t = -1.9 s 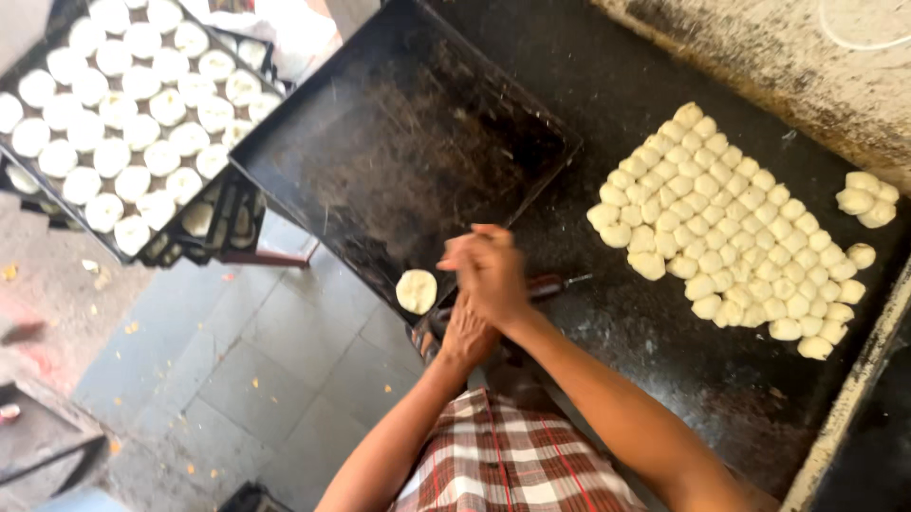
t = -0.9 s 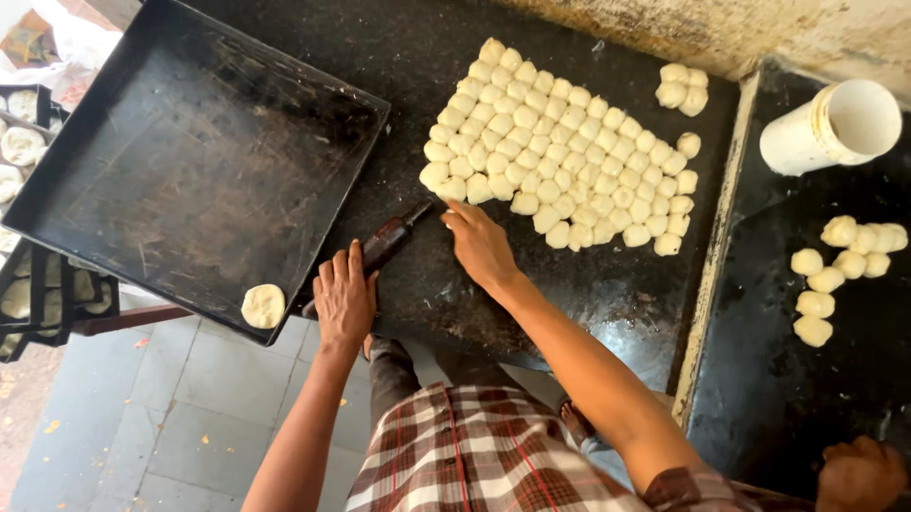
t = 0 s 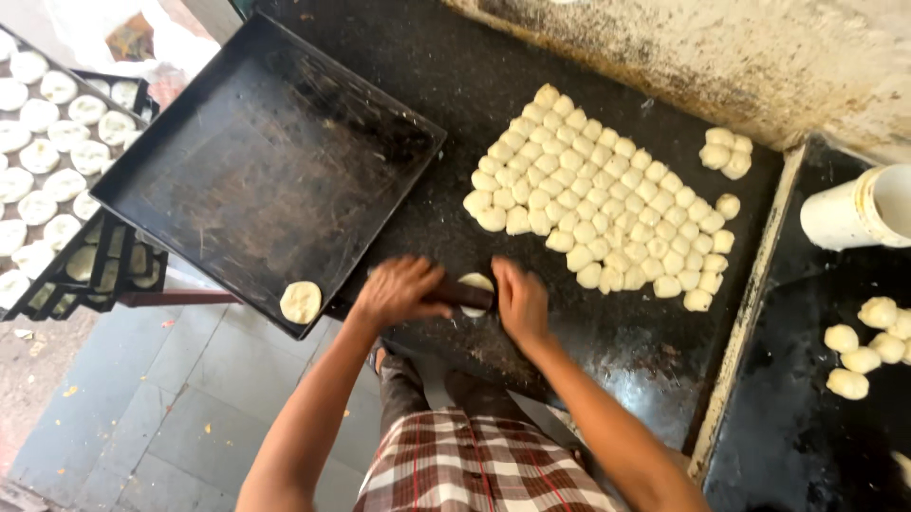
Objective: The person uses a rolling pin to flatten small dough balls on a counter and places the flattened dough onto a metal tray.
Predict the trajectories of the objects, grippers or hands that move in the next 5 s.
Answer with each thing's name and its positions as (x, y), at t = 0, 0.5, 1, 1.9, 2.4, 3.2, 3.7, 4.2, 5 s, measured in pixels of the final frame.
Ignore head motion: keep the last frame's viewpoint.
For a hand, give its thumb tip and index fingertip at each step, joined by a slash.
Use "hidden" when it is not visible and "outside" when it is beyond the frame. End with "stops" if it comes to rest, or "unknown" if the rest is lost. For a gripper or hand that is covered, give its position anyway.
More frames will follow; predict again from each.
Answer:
dark wooden rolling pin: (450, 292) (399, 269) (412, 277) (419, 263) (418, 258) (453, 272) (415, 258) (427, 261) (427, 254)
small pale dough piece: (475, 293) (430, 303) (254, 272) (281, 266) stops
small pale dough piece: (539, 222) (539, 222) (539, 222) (546, 200) (520, 227) (474, 274) (477, 278) (242, 245) (253, 243)
small pale dough piece: (517, 220) (517, 220) (517, 220) (517, 220) (517, 220) (517, 220) (517, 220) (517, 220) (536, 202)
left hand: (441, 299)/(434, 258) (396, 295)/(377, 266) (396, 298)/(394, 272) (412, 286)/(390, 259) (416, 285)/(390, 260) (454, 290)/(434, 254) (413, 283)/(393, 257) (413, 286)/(407, 261) (414, 282)/(400, 248)
right hand: (500, 272)/(496, 260) (415, 288)/(417, 287) (255, 250)/(252, 244) (556, 212)/(546, 194) (494, 272)/(484, 251) (491, 243)/(490, 236) (480, 272)/(491, 258) (235, 249)/(233, 245) (533, 225)/(535, 204)

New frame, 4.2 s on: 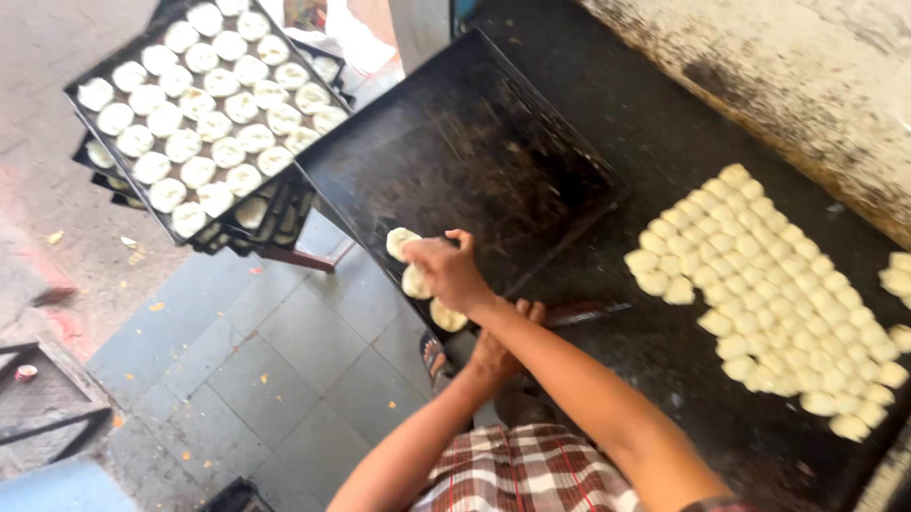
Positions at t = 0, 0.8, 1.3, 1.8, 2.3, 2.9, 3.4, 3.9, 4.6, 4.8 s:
dark wooden rolling pin: (558, 314) (563, 308) (571, 298) (584, 311) (596, 362) (550, 320) (572, 321) (569, 315) (573, 311) (586, 316)
small pale dough piece: (679, 292) (692, 298) (634, 303) (622, 347) (630, 361) (474, 280) (392, 209) stops
small pale dough piece: (653, 282) (653, 282) (653, 282) (653, 282) (653, 282) (653, 282) (653, 282) (651, 305) (647, 343) (630, 351)
left hand: (537, 334)/(536, 307) (542, 331)/(540, 295) (550, 326)/(544, 291) (581, 340)/(566, 305) (580, 370)/(589, 330) (545, 337)/(532, 312) (543, 343)/(541, 332) (554, 334)/(546, 301) (562, 339)/(547, 305) (583, 341)/(565, 308)
right hand: (411, 252)/(407, 247) (688, 321)/(698, 302) (647, 320)/(639, 298) (596, 365)/(620, 340) (651, 364)/(651, 350) (487, 271)/(480, 264) (498, 237)/(490, 226) (639, 333)/(638, 317) (597, 376)/(629, 331) (627, 358)/(623, 341)

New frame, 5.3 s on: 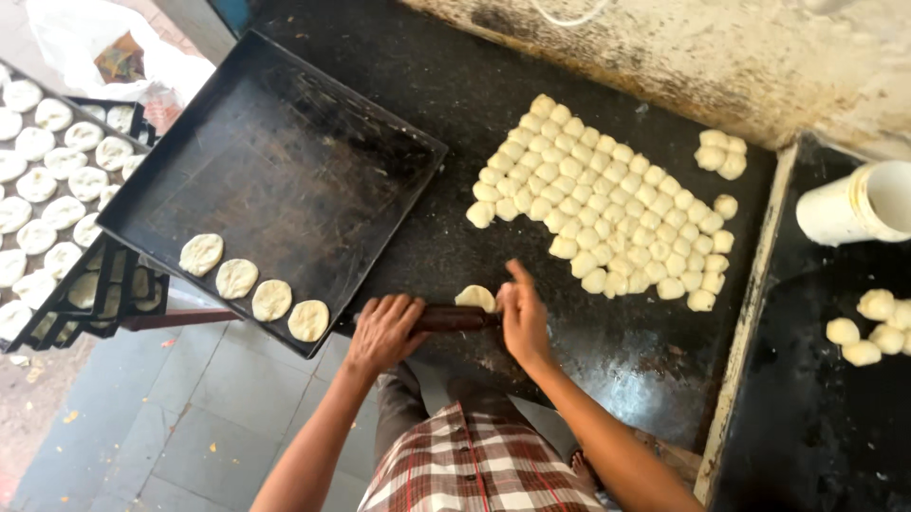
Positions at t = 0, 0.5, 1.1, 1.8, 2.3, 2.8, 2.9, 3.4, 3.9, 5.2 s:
dark wooden rolling pin: (441, 319) hidden hidden (428, 275) (431, 272) (470, 296) (469, 289) (430, 283) (465, 269) (450, 267)
small pale dough piece: (475, 302) (298, 268) (149, 206) (164, 212) stops
small pale dough piece: (480, 213) (480, 213) (480, 213) (480, 213) (480, 213) (480, 213) (480, 213) (469, 312) (171, 240) (208, 231)
left hand: (428, 327)/(420, 290) (412, 303)/(395, 283) (421, 321)/(421, 303) (419, 303)/(400, 277) (425, 305)/(405, 277) (471, 313)/(447, 287) (470, 304)/(443, 279) (435, 304)/(409, 285) (455, 303)/(455, 281) (451, 291)/(425, 270)
right hand: (499, 283)/(504, 262) (294, 255)/(293, 253) (176, 216)/(146, 206) (508, 282)/(491, 258) (500, 299)/(477, 265) (514, 256)/(513, 249) (514, 248)/(513, 243) (454, 304)/(454, 300) (164, 215)/(173, 222) (514, 289)/(497, 270)

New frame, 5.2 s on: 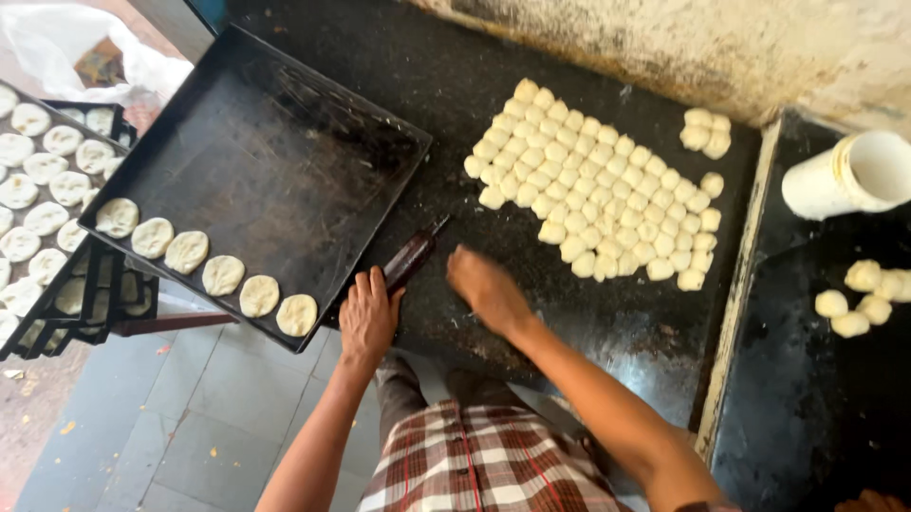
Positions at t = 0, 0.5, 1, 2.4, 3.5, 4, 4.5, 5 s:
dark wooden rolling pin: (400, 265) (399, 272) (438, 292) (419, 287) (404, 267) (404, 267) (455, 282) (406, 274)
small pale dough piece: (453, 182) (453, 182) (453, 182) (327, 287) (332, 279) stops
small pale dough piece: (491, 198) (491, 198) (491, 198) (491, 198) (478, 271) (463, 276) (477, 280) (473, 283)
left hand: (402, 289)/(375, 269) (399, 296)/(373, 274) (436, 311)/(416, 278) (400, 315)/(396, 294) (406, 293)/(378, 273) (404, 295)/(377, 275) (454, 301)/(433, 266) (408, 297)/(377, 275)
right hand: (467, 283)/(449, 266) (457, 299)/(445, 264) (481, 256)/(479, 244) (331, 290)/(308, 281) (489, 293)/(475, 261) (468, 299)/(462, 263) (499, 246)/(496, 236) (472, 273)/(482, 258)

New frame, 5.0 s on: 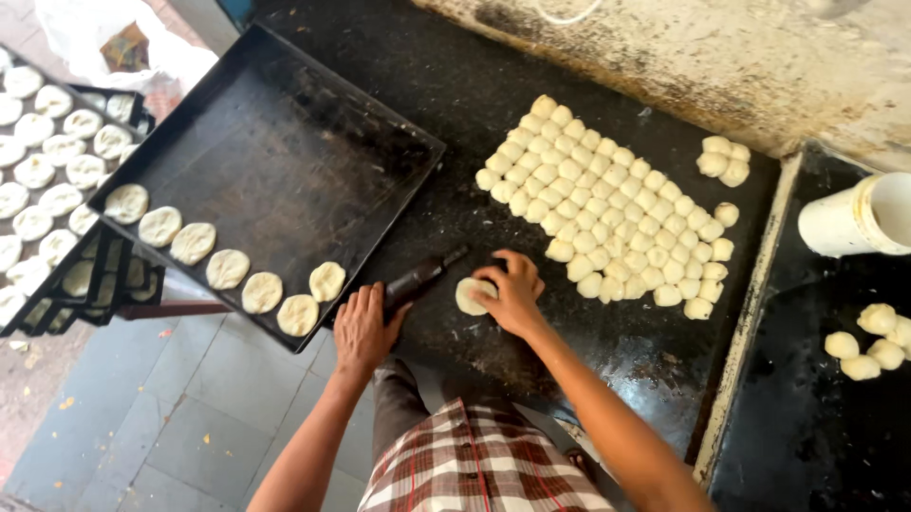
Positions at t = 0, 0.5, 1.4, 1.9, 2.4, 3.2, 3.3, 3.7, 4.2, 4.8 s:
dark wooden rolling pin: (407, 283) (416, 282) (431, 270) (446, 266) (446, 268) (424, 274) (424, 282) (435, 284) (457, 288) (445, 252)
small pale dough piece: (474, 296) (301, 268) (311, 259) stops
small pale dough piece: (559, 250) (559, 250) (569, 244) (535, 271) (499, 298) (482, 291) (480, 300) (254, 242) (283, 231) (283, 231)
small pale dough piece: (579, 267) (579, 267) (579, 267) (579, 267) (579, 267) (579, 267) (579, 267) (579, 267) (552, 270) (520, 274)
left hand: (407, 306)/(379, 282) (405, 310)/(390, 293) (422, 297)/(400, 268) (444, 289)/(421, 265) (449, 288)/(420, 265) (432, 298)/(400, 278) (431, 297)/(401, 280) (423, 306)/(421, 289) (428, 307)/(427, 301) (440, 279)/(419, 250)
right hand: (474, 287)/(484, 273) (319, 275)/(311, 269) (567, 252)/(568, 239) (522, 267)/(514, 243) (463, 344)/(490, 295) (485, 285)/(492, 274) (475, 297)/(475, 288) (273, 255)/(243, 254) (378, 243)/(375, 233) (541, 284)/(544, 259)

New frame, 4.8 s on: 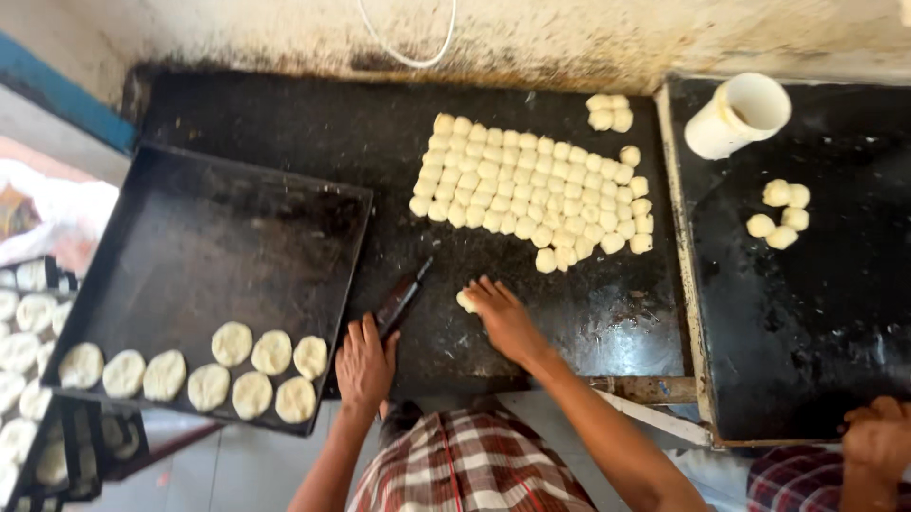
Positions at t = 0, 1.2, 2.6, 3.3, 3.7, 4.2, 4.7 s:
dark wooden rolling pin: (391, 307) (421, 330) (378, 329) (388, 298) (395, 313) (421, 301) (377, 331)
small pale dough piece: (467, 299) (186, 334) stops
small pale dough piece: (545, 260) (545, 260) (545, 260) (452, 282) (451, 306) (444, 316) (426, 336)
left hand: (395, 334)/(366, 315) (426, 345)/(395, 312) (371, 364)/(349, 338) (391, 329)/(362, 313) (404, 339)/(370, 321) (428, 322)/(396, 299) (385, 349)/(357, 337)
right hand: (485, 302)/(479, 279) (453, 282)/(448, 271) (452, 295)/(454, 287) (467, 286)/(449, 271) (439, 365)/(438, 308) (447, 254)/(444, 248) (413, 334)/(416, 331)

